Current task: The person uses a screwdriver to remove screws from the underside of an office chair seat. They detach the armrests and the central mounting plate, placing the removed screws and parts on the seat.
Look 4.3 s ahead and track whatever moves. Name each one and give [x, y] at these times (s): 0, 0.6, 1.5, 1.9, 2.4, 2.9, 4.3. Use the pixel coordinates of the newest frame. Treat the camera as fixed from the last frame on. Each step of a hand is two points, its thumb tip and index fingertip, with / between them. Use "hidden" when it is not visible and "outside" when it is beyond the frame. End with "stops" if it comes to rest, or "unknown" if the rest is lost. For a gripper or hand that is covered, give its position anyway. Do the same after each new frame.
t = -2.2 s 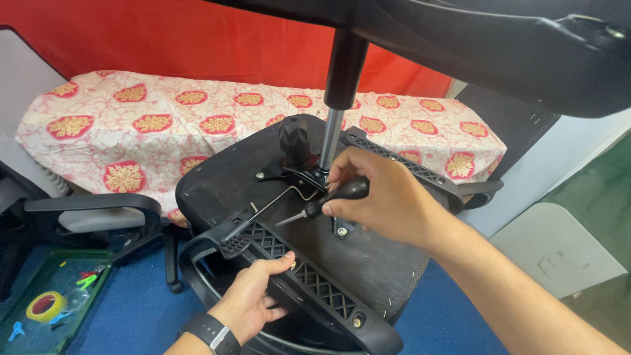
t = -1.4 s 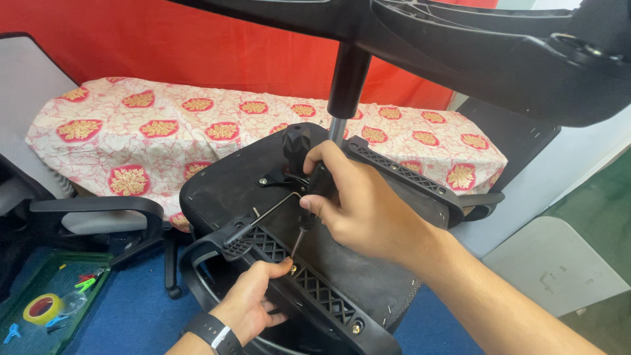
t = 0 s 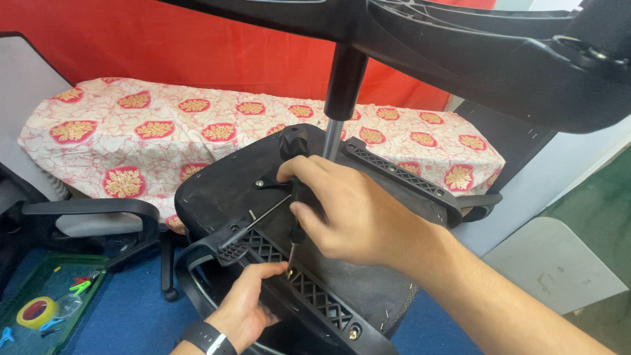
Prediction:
black-handled screwdriver: [298, 225] [295, 226] [278, 223] [270, 218] [242, 220] [239, 222] [254, 219]
black loop armrest with lattice bracket: [279, 292] [275, 292] [271, 292] [266, 288] stops
brass screw: [290, 273] [283, 275] [263, 275] [248, 268] [217, 268] [219, 270] [241, 267]
left hand: [280, 265]/[289, 268] [279, 265]/[289, 267] [274, 266]/[280, 271] [272, 262]/[277, 269] [268, 263]/[277, 271] stops
right hand: [295, 211]/[282, 178] [285, 209]/[309, 197] [273, 187]/[296, 192] [269, 176]/[288, 181] [235, 177]/[237, 159] [217, 189]/[236, 164] [241, 182]/[271, 192]

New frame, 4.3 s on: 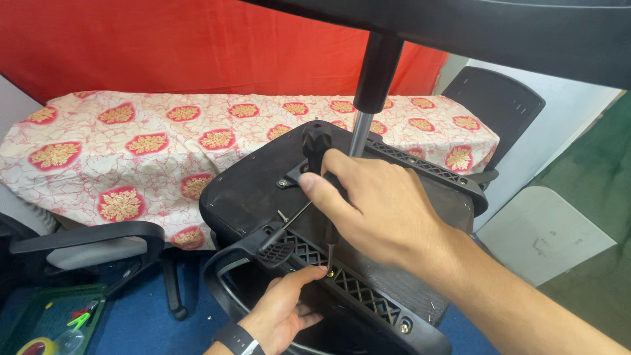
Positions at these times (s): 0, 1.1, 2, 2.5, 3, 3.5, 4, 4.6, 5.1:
black-handled screwdriver: [333, 223] [336, 227] [339, 226] [349, 225] [404, 227] [423, 234] [399, 233] [357, 235] [372, 227]
black loop armrest with lattice bracket: [319, 292] [318, 295] [322, 296] [322, 297] [334, 300] [342, 300] [336, 299] [323, 299] [329, 300]
brass screw: [329, 273] [327, 276] [332, 277] [342, 278] [406, 278] [432, 278] [401, 277] [347, 280] [367, 276]
left hand: [320, 270]/[325, 274] [319, 272]/[326, 274] [322, 272]/[327, 275] [323, 276]/[326, 278] [332, 276]/[332, 282] [337, 278]/[340, 280] [335, 276]/[338, 281] [324, 277]/[327, 282] [327, 276]/[328, 281]
right hand: [319, 188]/[342, 195] [309, 193]/[319, 175] [333, 205]/[353, 200] [342, 185]/[342, 181] [393, 194]/[377, 181] [417, 206]/[394, 196] [378, 203]/[374, 188] [352, 199]/[367, 202] [366, 193]/[355, 177]

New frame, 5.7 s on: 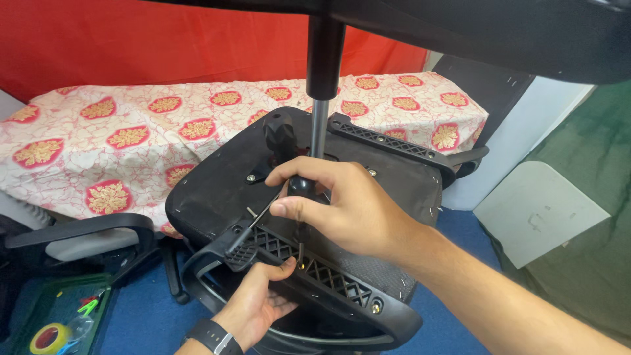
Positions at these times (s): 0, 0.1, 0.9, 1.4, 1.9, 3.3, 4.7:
black-handled screwdriver: [302, 223] [306, 222] [274, 217] [263, 222] [264, 218] [265, 217] [270, 230]
black loop armrest with lattice bracket: [295, 285] [296, 284] [286, 281] stops
brass screw: [301, 266] [303, 267] [269, 269] [258, 270] [256, 269] [254, 272] [261, 272]
right hand: [292, 215]/[288, 193] [279, 197]/[283, 195] [272, 181]/[262, 178] [262, 187]/[253, 186] [259, 180]/[258, 179] [268, 172]/[245, 172] [252, 219]/[280, 202]

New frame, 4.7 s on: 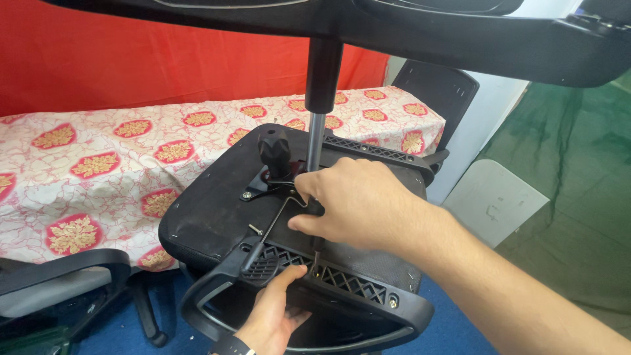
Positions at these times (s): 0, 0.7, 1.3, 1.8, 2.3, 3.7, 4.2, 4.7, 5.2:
black-handled screwdriver: [318, 235] [318, 230] [318, 228] [320, 226] [319, 232] [319, 229] [331, 227] [326, 232] [321, 233]
right hand: [302, 226]/[323, 208] [299, 212]/[317, 195] [300, 219]/[305, 203] [312, 221]/[310, 201] [305, 223]/[315, 197] [310, 220]/[306, 190] [320, 219]/[343, 203] [322, 233]/[324, 207] [315, 229]/[316, 206]

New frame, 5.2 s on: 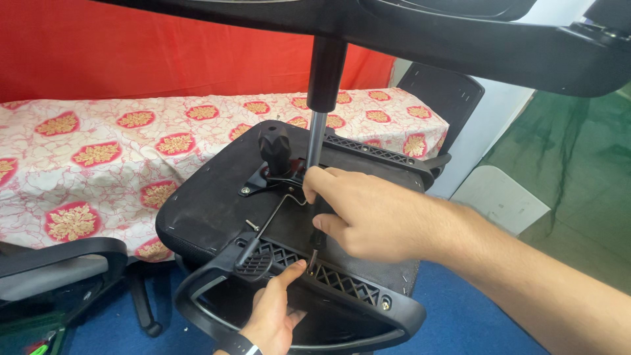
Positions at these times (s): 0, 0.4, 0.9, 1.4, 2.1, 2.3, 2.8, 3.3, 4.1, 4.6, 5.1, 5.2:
black-handled screwdriver: [319, 231] [321, 236] [317, 233] [315, 232] [320, 228] [321, 229] [369, 224] [360, 225] [243, 208] [236, 220] [223, 201] [235, 187]
left hand: [300, 264]/[307, 270] [299, 265]/[307, 271] [298, 264]/[306, 273] [298, 264]/[306, 271] [300, 262]/[307, 273] [299, 261]/[305, 275] [301, 262]/[312, 272] [280, 278]/[279, 281] [233, 265]/[252, 262] [234, 259]/[254, 261] [215, 252]/[253, 266] [214, 252]/[252, 271]
right hand: [314, 226]/[315, 204] [311, 228]/[329, 210] [313, 231]/[319, 212] [303, 220]/[305, 198] [308, 217]/[308, 189] [315, 220]/[322, 199] [390, 194]/[402, 208] [369, 256]/[358, 249] [262, 224]/[264, 198] [260, 232]/[262, 214] [249, 212]/[250, 197] [258, 205]/[262, 191]

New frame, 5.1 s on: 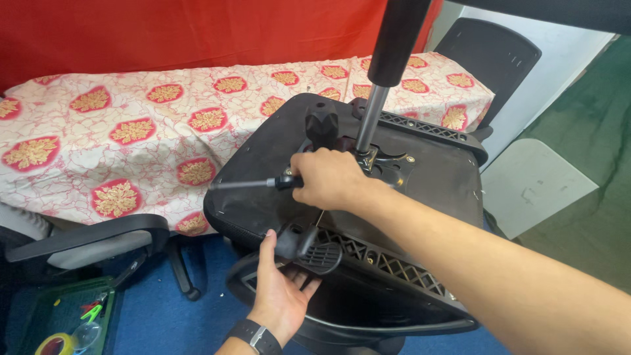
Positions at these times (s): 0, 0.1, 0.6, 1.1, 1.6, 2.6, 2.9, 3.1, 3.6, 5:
black-handled screwdriver: [274, 182] [289, 168] [355, 199] [350, 206] [361, 234] [388, 236] [388, 232] [388, 232] [386, 228] [378, 233]
black loop armrest with lattice bracket: [355, 277] [352, 276] [356, 274] [354, 277] [355, 273] [383, 268] [388, 266] [388, 264] [390, 259] [378, 263]
left hand: [268, 233]/[299, 247] [267, 234]/[298, 251] [251, 229]/[232, 243] [269, 220]/[266, 229] [271, 217]/[263, 226] [297, 249]/[298, 264] [297, 250]/[296, 266] [297, 249]/[295, 263] [300, 240]/[296, 249] [297, 240]/[298, 252]
right hand: [302, 194]/[301, 178] [313, 187]/[314, 173] [363, 218]/[367, 215] [365, 231]/[358, 231] [368, 274]/[383, 241] [402, 272]/[408, 236] [403, 271]/[407, 235] [404, 271]/[407, 234] [405, 266]/[404, 227] [392, 266]/[400, 232]

